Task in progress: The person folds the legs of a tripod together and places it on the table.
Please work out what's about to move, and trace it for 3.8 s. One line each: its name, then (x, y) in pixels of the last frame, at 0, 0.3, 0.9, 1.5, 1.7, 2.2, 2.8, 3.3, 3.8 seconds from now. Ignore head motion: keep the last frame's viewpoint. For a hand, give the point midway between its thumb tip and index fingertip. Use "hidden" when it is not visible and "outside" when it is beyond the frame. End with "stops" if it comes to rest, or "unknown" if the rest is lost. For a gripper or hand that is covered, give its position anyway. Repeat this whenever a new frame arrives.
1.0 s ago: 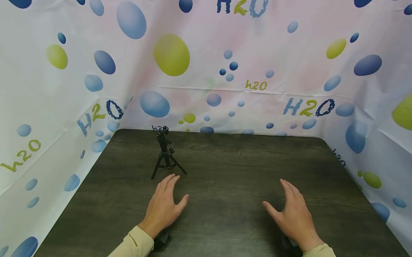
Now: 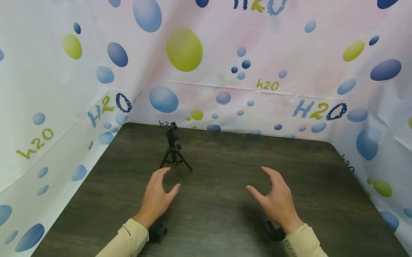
left hand: (173, 177) (169, 173) (164, 169) (161, 166) (161, 166) unknown
right hand: (255, 178) (247, 172) (234, 164) (219, 156) (211, 154) (202, 145) (191, 139) (185, 134) (180, 130)

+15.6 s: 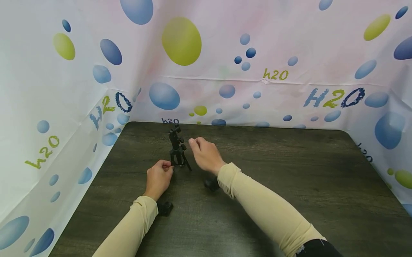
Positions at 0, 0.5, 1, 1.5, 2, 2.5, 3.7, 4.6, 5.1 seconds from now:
right hand: (190, 143) (191, 157) (188, 166) (188, 165) (188, 165) (188, 165) (186, 166) (186, 167) (183, 171)

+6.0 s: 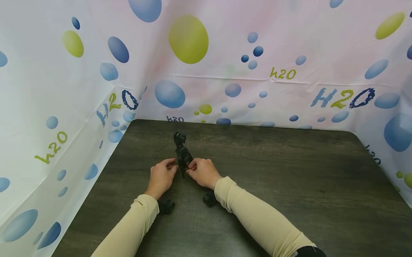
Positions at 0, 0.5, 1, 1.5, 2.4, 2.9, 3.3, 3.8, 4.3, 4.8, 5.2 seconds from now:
left hand: (176, 164) (182, 171) (181, 170) (179, 167) (178, 166) (178, 167) (178, 166) (178, 167) (175, 152) (179, 134) (179, 132)
right hand: (187, 171) (192, 162) (193, 162) (193, 164) (192, 165) stops

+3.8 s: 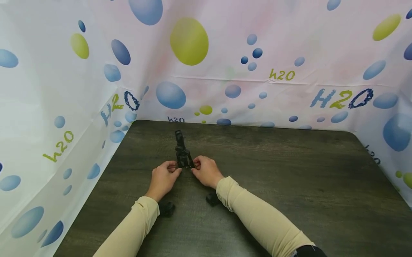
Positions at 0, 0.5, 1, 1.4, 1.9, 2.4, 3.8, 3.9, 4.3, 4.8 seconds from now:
small black tripod: (183, 151) (183, 152) (183, 152) (183, 152) (183, 152) (181, 151) (181, 156) (181, 156) (181, 159) (182, 162)
left hand: (178, 166) (175, 152) (179, 134) (179, 133) (180, 133) (173, 132) (153, 147) (153, 149) (154, 154) (156, 158)
right hand: (191, 166) (190, 167) (190, 168) (190, 167) (190, 167) (193, 166) (206, 161) stops

